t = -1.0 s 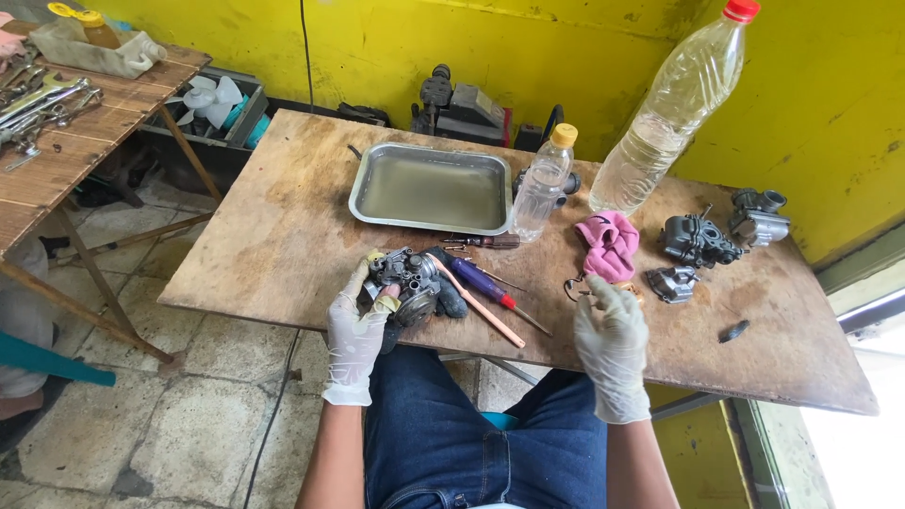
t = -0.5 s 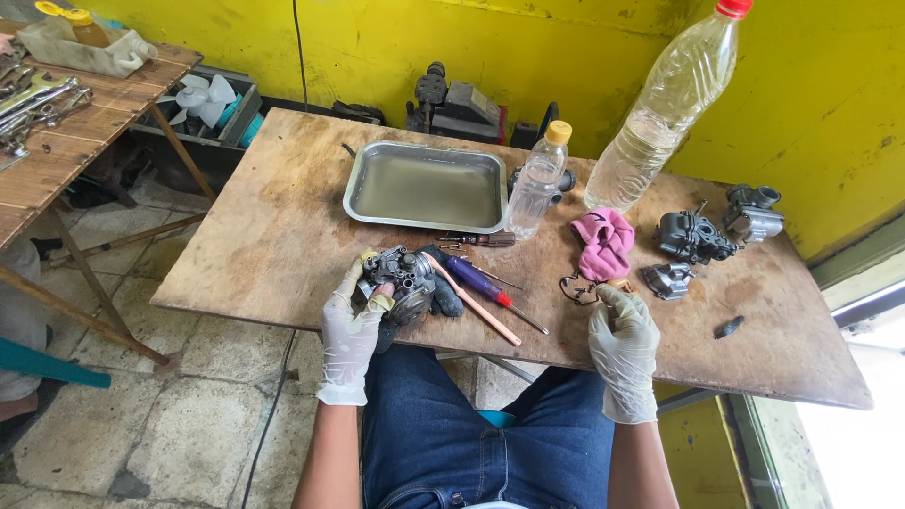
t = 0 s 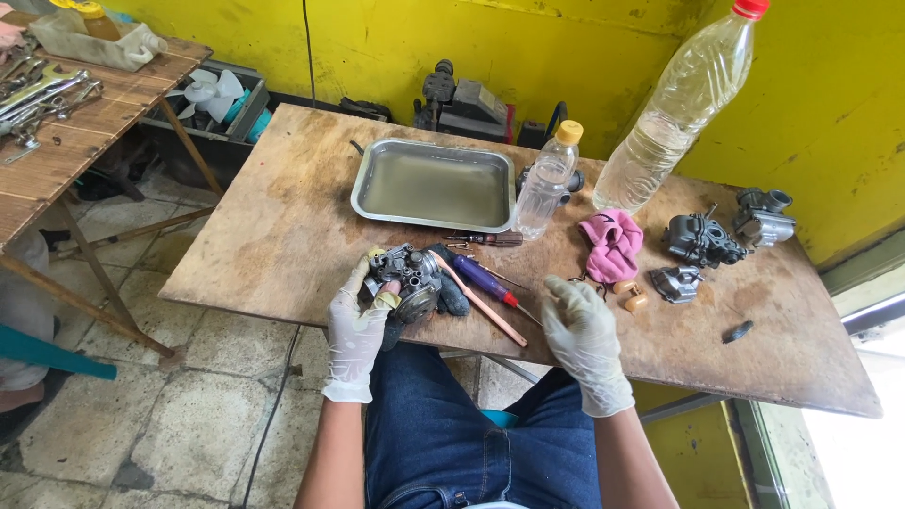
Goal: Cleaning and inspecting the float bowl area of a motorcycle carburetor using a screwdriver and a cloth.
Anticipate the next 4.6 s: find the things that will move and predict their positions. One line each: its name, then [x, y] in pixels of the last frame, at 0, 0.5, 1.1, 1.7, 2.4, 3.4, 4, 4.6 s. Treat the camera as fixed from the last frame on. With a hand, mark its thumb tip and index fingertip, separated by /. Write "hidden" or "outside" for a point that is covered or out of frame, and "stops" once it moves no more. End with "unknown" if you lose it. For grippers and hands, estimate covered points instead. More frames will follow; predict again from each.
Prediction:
left hand: [398, 283]/[372, 251] [397, 284]/[373, 250] [388, 275]/[367, 254] [365, 260]/[365, 261] stops
right hand: [544, 303]/[545, 283] [531, 315]/[530, 295] [553, 318]/[554, 297] [545, 317]/[543, 296] [612, 287]/[604, 268] [575, 289]/[576, 274] [490, 286]/[484, 275] [426, 321]/[422, 314]

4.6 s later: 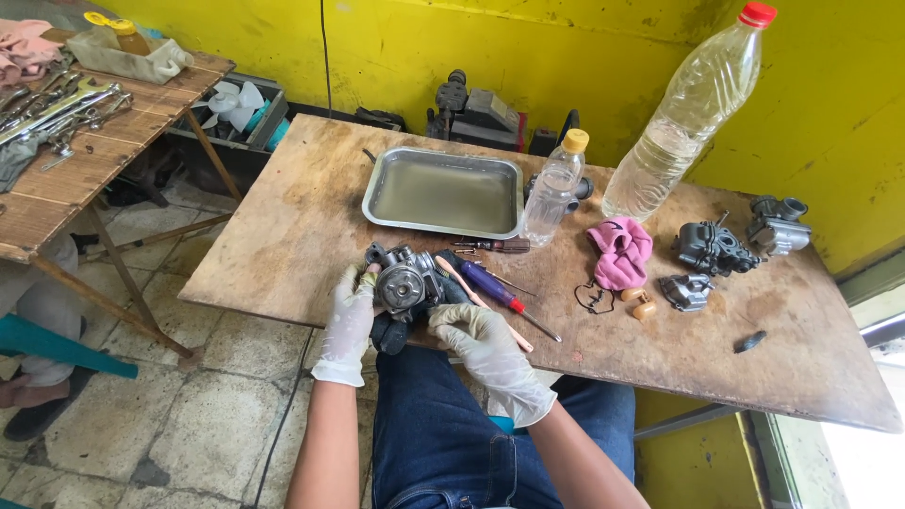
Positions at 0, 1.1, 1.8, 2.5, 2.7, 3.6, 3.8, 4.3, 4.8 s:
metal carburetor body with round cap: [404, 281] [414, 255] stops
left hand: [374, 262]/[375, 263] [385, 260]/[383, 265] [390, 261]/[386, 271] [400, 262]/[396, 277] [398, 261]/[394, 277] [400, 265]/[395, 281] [401, 264]/[396, 281] [401, 266]/[396, 282] [397, 270]/[390, 292]
right hand: [433, 326]/[428, 319] [434, 267]/[431, 265] [436, 288]/[460, 276] [426, 285]/[436, 279] [429, 283]/[436, 277] [430, 283]/[434, 282] [433, 280]/[441, 281] [429, 279]/[436, 279] [437, 279]/[432, 288]

